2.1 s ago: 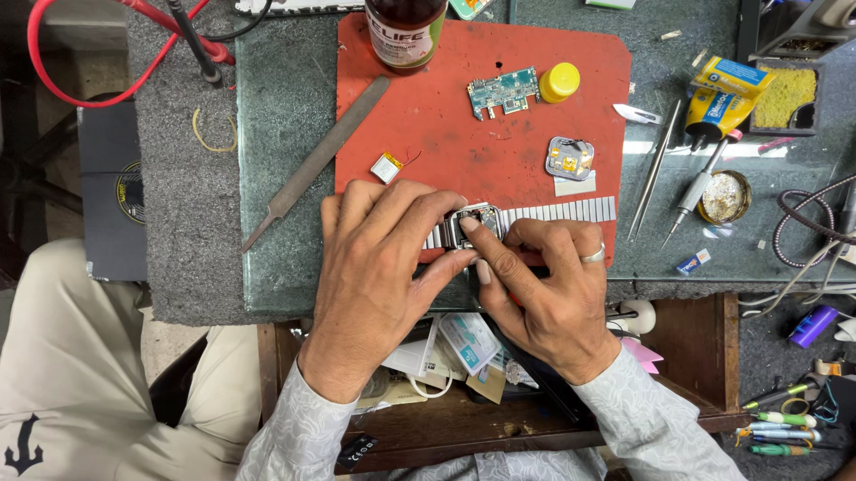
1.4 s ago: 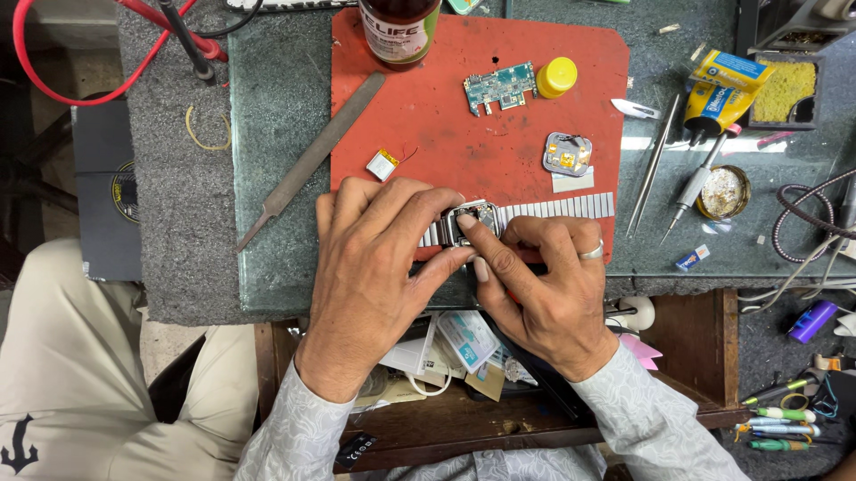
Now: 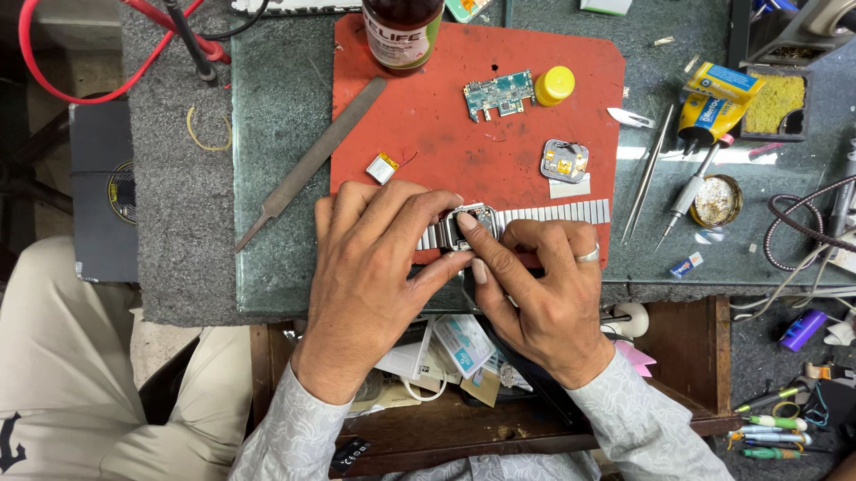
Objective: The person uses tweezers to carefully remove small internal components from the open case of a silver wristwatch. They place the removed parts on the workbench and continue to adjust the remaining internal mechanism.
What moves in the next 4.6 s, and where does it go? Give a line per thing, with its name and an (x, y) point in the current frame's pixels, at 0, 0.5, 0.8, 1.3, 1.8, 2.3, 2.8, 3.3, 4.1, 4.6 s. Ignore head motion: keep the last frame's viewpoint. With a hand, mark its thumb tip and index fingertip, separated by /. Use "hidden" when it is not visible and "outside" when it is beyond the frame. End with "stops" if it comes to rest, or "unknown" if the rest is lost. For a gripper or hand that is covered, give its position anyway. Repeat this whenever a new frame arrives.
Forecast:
right hand: (482, 257)/(465, 217) (496, 260)/(479, 225) (484, 263)/(468, 223) (493, 255)/(483, 215) (488, 255)/(475, 222) (488, 257)/(476, 225) (484, 257)/(473, 225) (487, 256)/(476, 226) stops

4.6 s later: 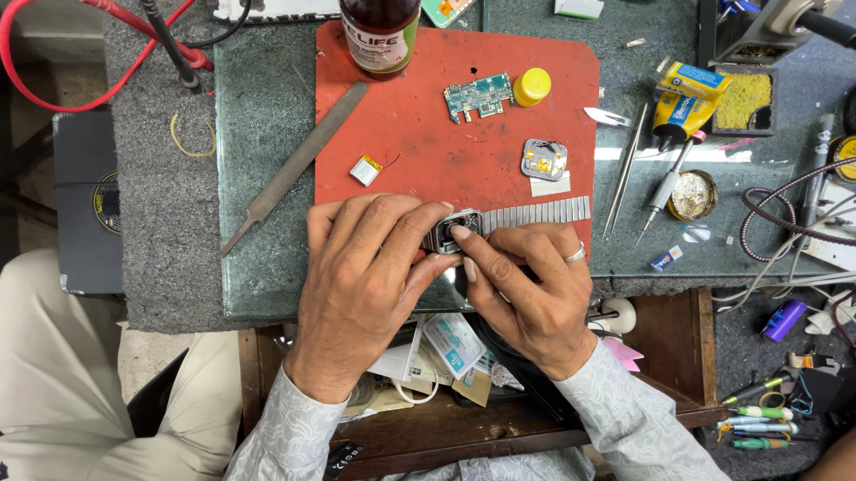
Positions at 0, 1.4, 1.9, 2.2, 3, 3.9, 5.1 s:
left hand: (455, 265)/(442, 208) (457, 260)/(445, 206) (459, 255)/(431, 201) (463, 258)/(431, 200) (464, 257)/(434, 203) (460, 254)/(437, 197) (459, 261)/(470, 218)
right hand: (472, 255)/(459, 230) (474, 252)/(463, 227) (490, 257)/(477, 235) (486, 255)/(476, 237) (481, 254)/(470, 223) (523, 240)/(516, 217) (519, 240)/(511, 231)

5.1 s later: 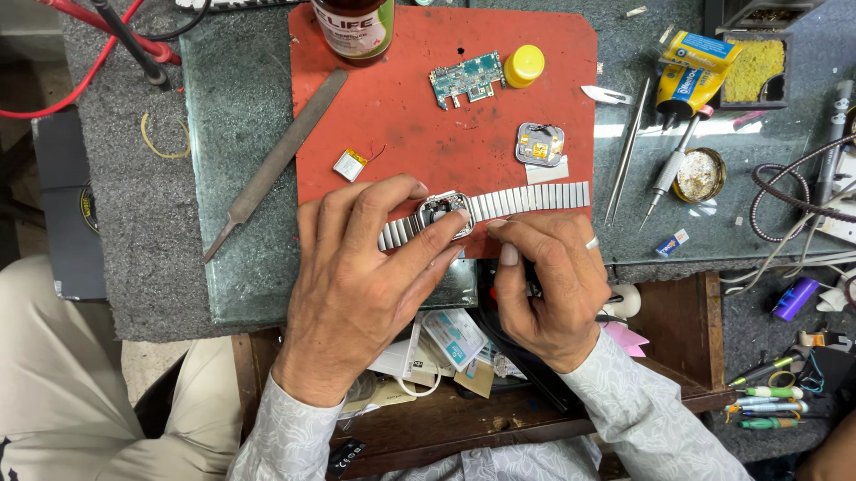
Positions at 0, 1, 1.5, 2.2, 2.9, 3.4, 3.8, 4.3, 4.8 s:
silver wristwatch with open case: (445, 215) (448, 220) (446, 233) (464, 279) (458, 227) (432, 251) (454, 221) stops
metal tweezers: (627, 151) (627, 151) (627, 151) (627, 151) (627, 151) (627, 151) (627, 151) (627, 151) (642, 169)
left hand: (451, 261)/(460, 217) (451, 258)/(459, 221) (448, 263)/(430, 200) (418, 284)/(396, 267) (457, 299)/(420, 270) (386, 281)/(357, 237) (359, 227)/(351, 196) (481, 267)/(444, 181) (468, 252)/(443, 196)
right hand: (514, 237)/(504, 228) (514, 240)/(504, 231) (511, 235)/(508, 215) (537, 191)/(559, 171) (384, 181)/(442, 126) (450, 185)/(502, 140) (546, 199)/(575, 192) (698, 130)/(720, 131) (636, 191)/(663, 183)

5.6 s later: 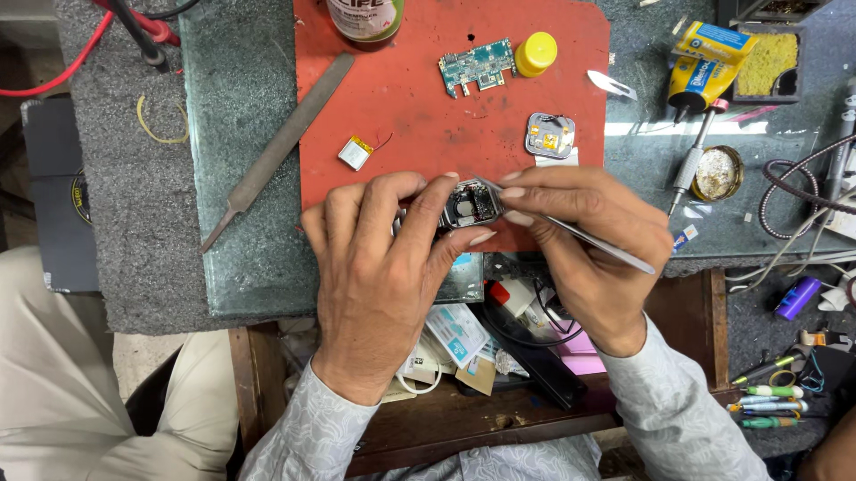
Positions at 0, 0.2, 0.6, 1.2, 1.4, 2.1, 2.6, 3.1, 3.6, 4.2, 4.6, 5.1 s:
metal tweezers: (567, 226) (559, 223) (550, 228) (553, 222) (552, 225) (553, 223) (556, 219) (556, 220) (559, 219) (597, 280) (629, 226) (552, 245)
left hand: (486, 239)/(445, 179) (485, 237)/(446, 181) (485, 242)/(448, 181) (483, 241)/(447, 183) (481, 242)/(449, 183) (478, 242)/(449, 184) (478, 242)/(449, 184) (480, 243)/(448, 183) (479, 244)/(448, 184) (487, 278)/(472, 253) (399, 238)/(420, 178) (473, 246)/(441, 194)
right hand: (520, 205)/(519, 190) (513, 203)/(515, 196) (506, 207)/(507, 199) (509, 207)/(511, 199) (508, 206)/(510, 199) (504, 205)/(509, 199) (505, 206)/(512, 194) (501, 209)/(508, 197) (506, 208)/(513, 197) (517, 284)/(532, 262) (550, 213)/(560, 207) (497, 229)/(505, 207)

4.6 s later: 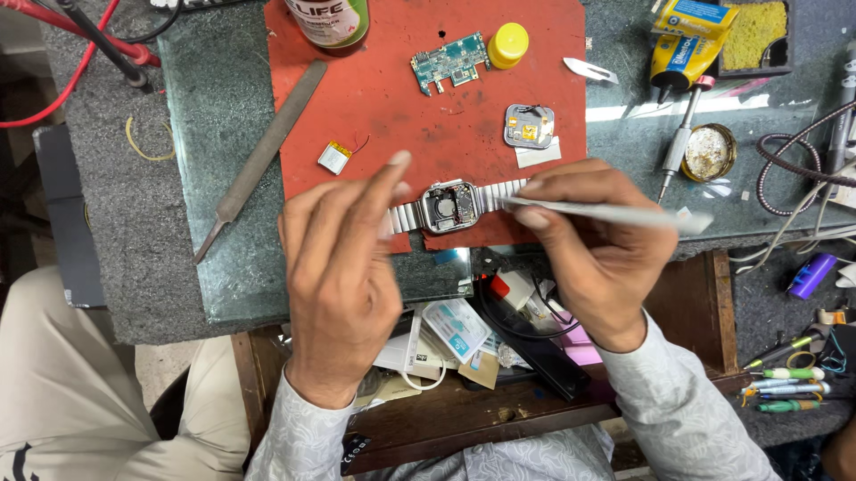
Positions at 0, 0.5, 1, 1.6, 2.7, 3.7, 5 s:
metal tweezers: (602, 212) (528, 235) (525, 232) (549, 195) (527, 210) (527, 213) (533, 214)
left hand: (382, 233)/(398, 174) (458, 239)/(424, 189) (459, 241)/(425, 191) (460, 239)/(425, 188) (453, 243)/(425, 190) (451, 239)/(423, 188) (447, 247)/(430, 190)
right hand: (532, 203)/(542, 197) (479, 221)/(484, 199) (472, 217)/(479, 199) (485, 198)/(494, 182) (478, 212)/(477, 197) (484, 206)/(482, 191) (492, 224)/(484, 223)

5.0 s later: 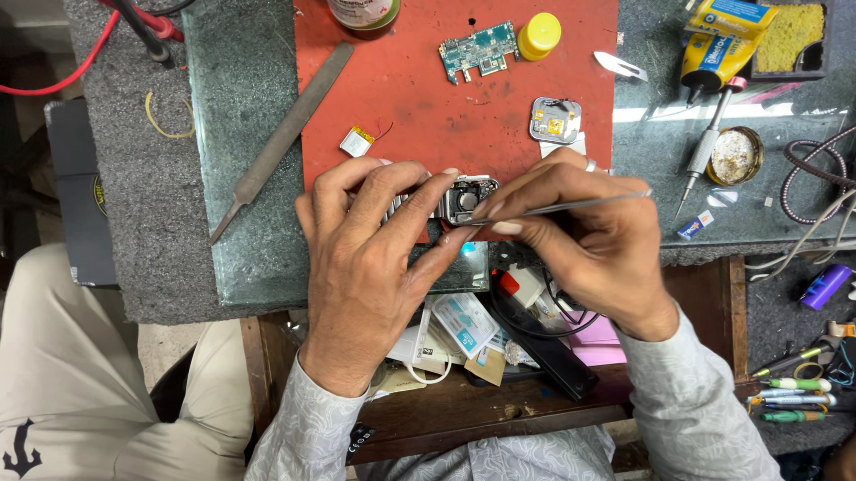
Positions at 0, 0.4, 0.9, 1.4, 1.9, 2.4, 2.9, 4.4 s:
metal tweezers: (555, 208) (580, 205) (571, 221) (590, 219) (554, 227) (566, 225) (597, 219) (596, 193)
right hand: (511, 217)/(503, 216) (546, 215)/(535, 213) (543, 230)/(533, 223) (533, 224)/(535, 218) (518, 235)/(509, 225) (526, 232)/(524, 224) (538, 226)/(541, 217) (537, 209)/(546, 201)

